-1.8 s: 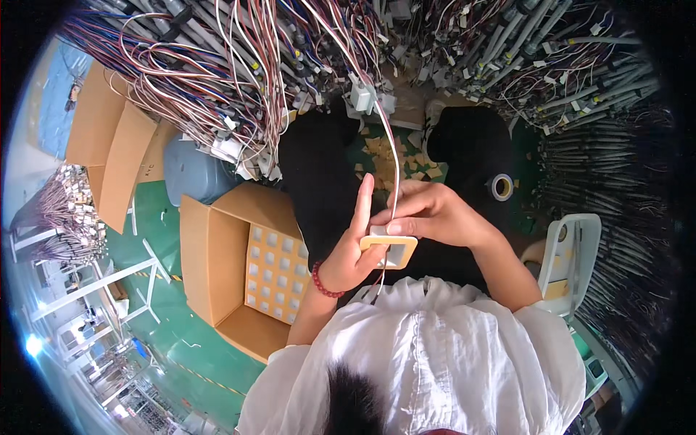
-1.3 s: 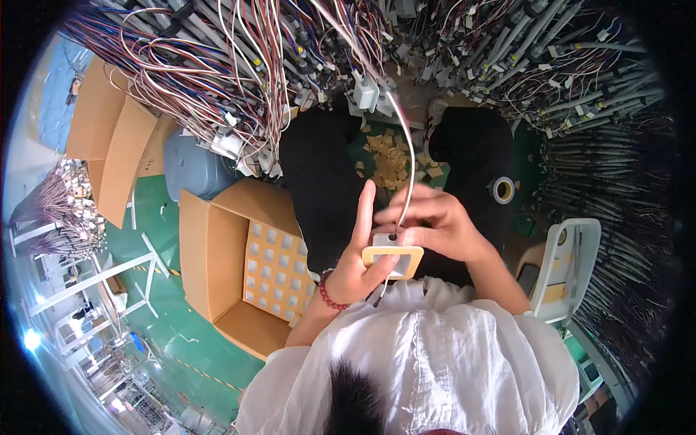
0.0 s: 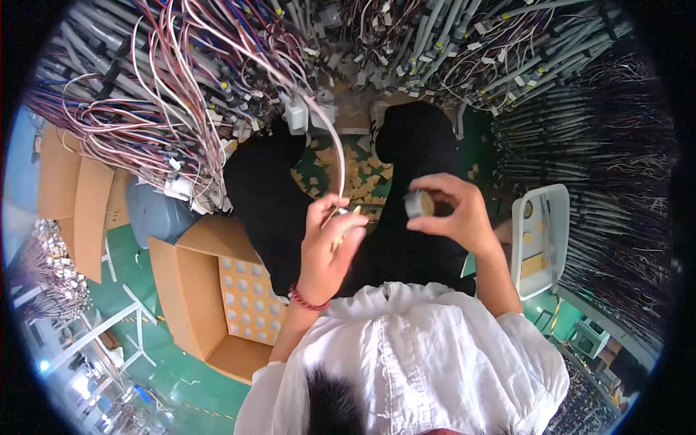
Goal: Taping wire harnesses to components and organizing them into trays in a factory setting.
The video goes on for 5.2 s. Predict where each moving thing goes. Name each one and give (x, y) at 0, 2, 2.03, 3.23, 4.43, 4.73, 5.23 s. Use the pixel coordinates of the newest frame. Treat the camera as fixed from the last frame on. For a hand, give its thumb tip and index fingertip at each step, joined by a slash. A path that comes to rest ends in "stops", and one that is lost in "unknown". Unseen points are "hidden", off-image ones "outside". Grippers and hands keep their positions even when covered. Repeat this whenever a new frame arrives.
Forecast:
white square housing with yellow rim and attached wire lead: (344, 223) (345, 272) (343, 273) (337, 237) (331, 250) (330, 241) (333, 275)
roll of grey tape: (420, 204) (369, 242) (368, 244) (357, 235) (366, 248) (324, 211) (355, 252)
left hand: (363, 236)/(362, 221) (345, 271)/(337, 254) (344, 272)/(336, 255) (322, 247)/(321, 245) (313, 251)/(307, 260) (321, 246)/(315, 250) (325, 270)/(307, 269)
right hand: (416, 225)/(419, 186) (381, 268)/(341, 220) (381, 270)/(341, 223) (363, 200)/(352, 236) (365, 228)/(357, 249) (360, 190)/(324, 235) (368, 274)/(337, 247)

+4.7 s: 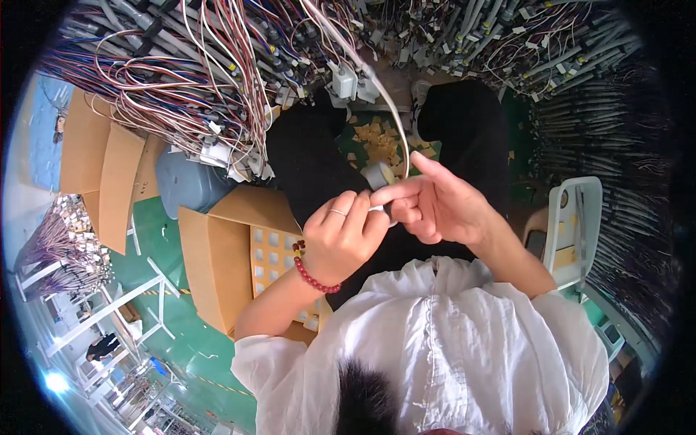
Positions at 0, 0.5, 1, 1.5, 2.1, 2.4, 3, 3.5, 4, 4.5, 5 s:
white square housing with yellow rim and attached wire lead: (376, 211) (378, 247) (385, 253) (382, 243) (397, 206) (404, 155) (344, 82) stops
roll of grey tape: (378, 176) (408, 219) (391, 205) (376, 202) (439, 212) (510, 149) (495, 161) stops
white square housing with yellow rim: hidden hidden hidden hidden hidden hidden hidden (305, 324) (305, 324) (306, 305) (321, 242)
red, white and black wire lead: hidden hidden hidden hidden hidden hidden (290, 121) (331, 73) (340, 118) (364, 103) (409, 90)
left hand: (372, 213)/(366, 217) (373, 239)/(355, 237) (385, 241)/(370, 239) (379, 232)/(365, 230) (368, 208)/(367, 209) (398, 175)/(365, 123) (298, 174)/(290, 164) (354, 212)/(369, 221) (282, 279)/(276, 273) (310, 305)/(308, 306) (342, 237)/(331, 217)
right hand: (415, 157)/(376, 201) (420, 243)/(389, 214) (419, 223)/(385, 180) (436, 153)/(410, 196) (429, 219)/(436, 232) (502, 152)/(499, 148) (476, 163)/(480, 130) (345, 121)/(331, 126) (336, 173)/(338, 181) (362, 193)/(356, 188) (347, 221)/(341, 212)

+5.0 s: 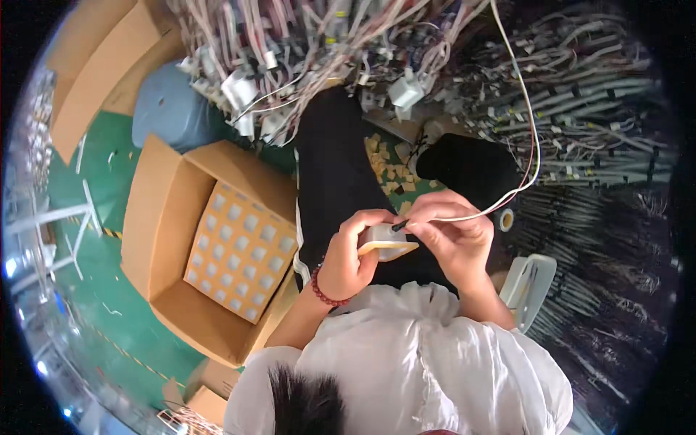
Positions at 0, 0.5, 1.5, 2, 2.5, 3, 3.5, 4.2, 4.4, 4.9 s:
white square housing with yellow rim: (386, 241) (447, 239) (456, 237) (455, 215) (457, 210) (453, 137) (478, 147) (499, 160) (490, 159) (504, 168)
red, white and black wire lead: (536, 152) (554, 189) (512, 158) (481, 152) (461, 147) (425, 182) (447, 188) (459, 194) (455, 194) (465, 197)
left hand: (373, 240)/(379, 217) (404, 242)/(425, 226) (411, 235)/(412, 212) (411, 219)/(415, 208) (412, 219)/(411, 214) (410, 222)/(411, 223) (416, 233)/(418, 223) (381, 204)/(435, 195) (384, 201)/(432, 193) (424, 234)/(435, 197)
right hand: (413, 228)/(414, 218) (451, 240)/(460, 233) (461, 220)/(445, 223) (445, 202)/(422, 203) (412, 241)/(418, 191) (436, 210)/(427, 204) (435, 214)/(427, 213) (430, 225)/(426, 221) (425, 229)/(423, 226) (427, 230)/(430, 226)

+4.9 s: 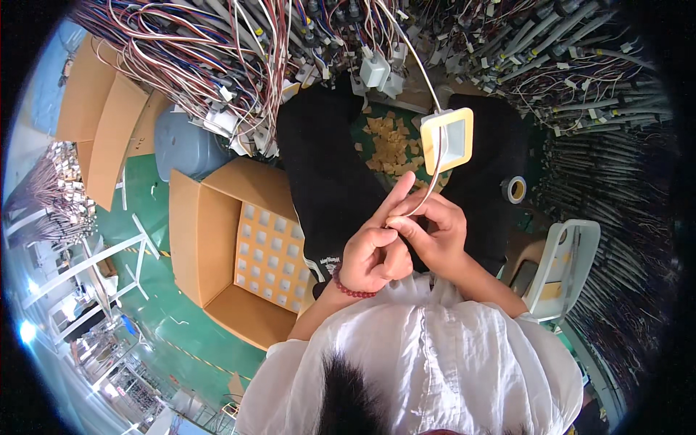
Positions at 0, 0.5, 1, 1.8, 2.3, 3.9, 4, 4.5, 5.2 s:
white square housing with yellow rim: (446, 139) (387, 142) (390, 145) (406, 150) (400, 146) (398, 135) (402, 138) (406, 136) (415, 135)
red, white and black wire lead: (435, 176) (376, 169) (378, 100) (379, 82) (373, 78) (373, 62) (375, 61) (399, 68) (388, 65)
left hand: (387, 228)/(406, 181) (339, 245)/(357, 200) (331, 257)/(354, 211) (365, 204)/(364, 200) (379, 191)/(385, 195) (383, 191)/(394, 184) (384, 193)/(394, 185) (389, 194)/(400, 187) (396, 190)/(405, 185)
right hand: (392, 222)/(394, 217) (377, 206)/(356, 191) (379, 205)/(375, 201) (394, 206)/(400, 201) (452, 214)/(450, 201) (417, 199)/(411, 191) (419, 199)/(412, 193) (425, 192)/(423, 197) (427, 188)/(427, 192)

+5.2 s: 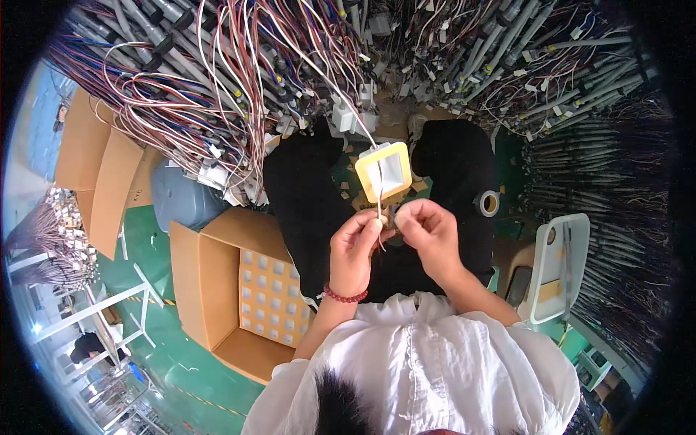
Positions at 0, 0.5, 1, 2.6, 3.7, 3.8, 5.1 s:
white square housing with yellow rim: (384, 172) (356, 147) (344, 138) (342, 146) (357, 223) (358, 225) (365, 265)
red, white and black wire lead: (352, 112) (322, 112) (364, 176) (362, 180) (351, 165) (352, 165) (386, 157)
grey adhesive foam patch: (391, 221) (364, 175) (368, 197) (372, 211) hidden hidden hidden
left hand: (373, 224)/(381, 218) (369, 223)/(378, 220) (360, 224)/(370, 219) (376, 231)/(379, 224) (363, 231)/(351, 201) (364, 235)/(354, 204) (361, 260)/(364, 199)
right hand: (400, 218)/(401, 221) (387, 178)/(384, 180) (388, 199)/(384, 200) (376, 210)/(366, 209) (372, 249)/(365, 229) (377, 249)/(369, 233) (366, 241)/(361, 235)

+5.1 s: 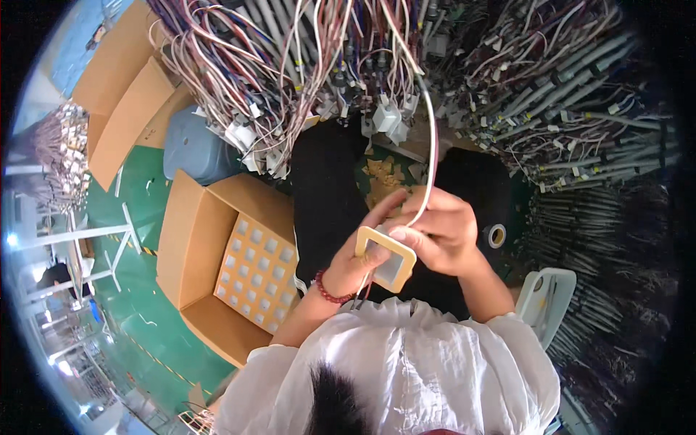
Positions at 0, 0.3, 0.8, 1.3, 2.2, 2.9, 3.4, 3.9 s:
white square housing with yellow rim: (386, 257) (391, 257) (403, 245) (400, 231) (395, 235) (392, 235) (394, 233) (393, 241)
red, white and black wire lead: (433, 163) (455, 153) (424, 153) (404, 145) (432, 173) (455, 159) (450, 154) (408, 153)
left hand: (386, 251)/(395, 197) (388, 249)/(397, 199) (406, 251)/(379, 192) (383, 227)/(395, 194) (394, 234)/(395, 198) (406, 238)/(386, 193) (401, 234)/(390, 199) (393, 237)/(397, 195)
right hand: (397, 233)/(394, 226) (400, 230)/(403, 221) (442, 193)/(401, 199) (445, 248)/(433, 236) (408, 241)/(410, 224) (409, 238)/(414, 224) (411, 236)/(413, 224) (509, 212)/(516, 182)

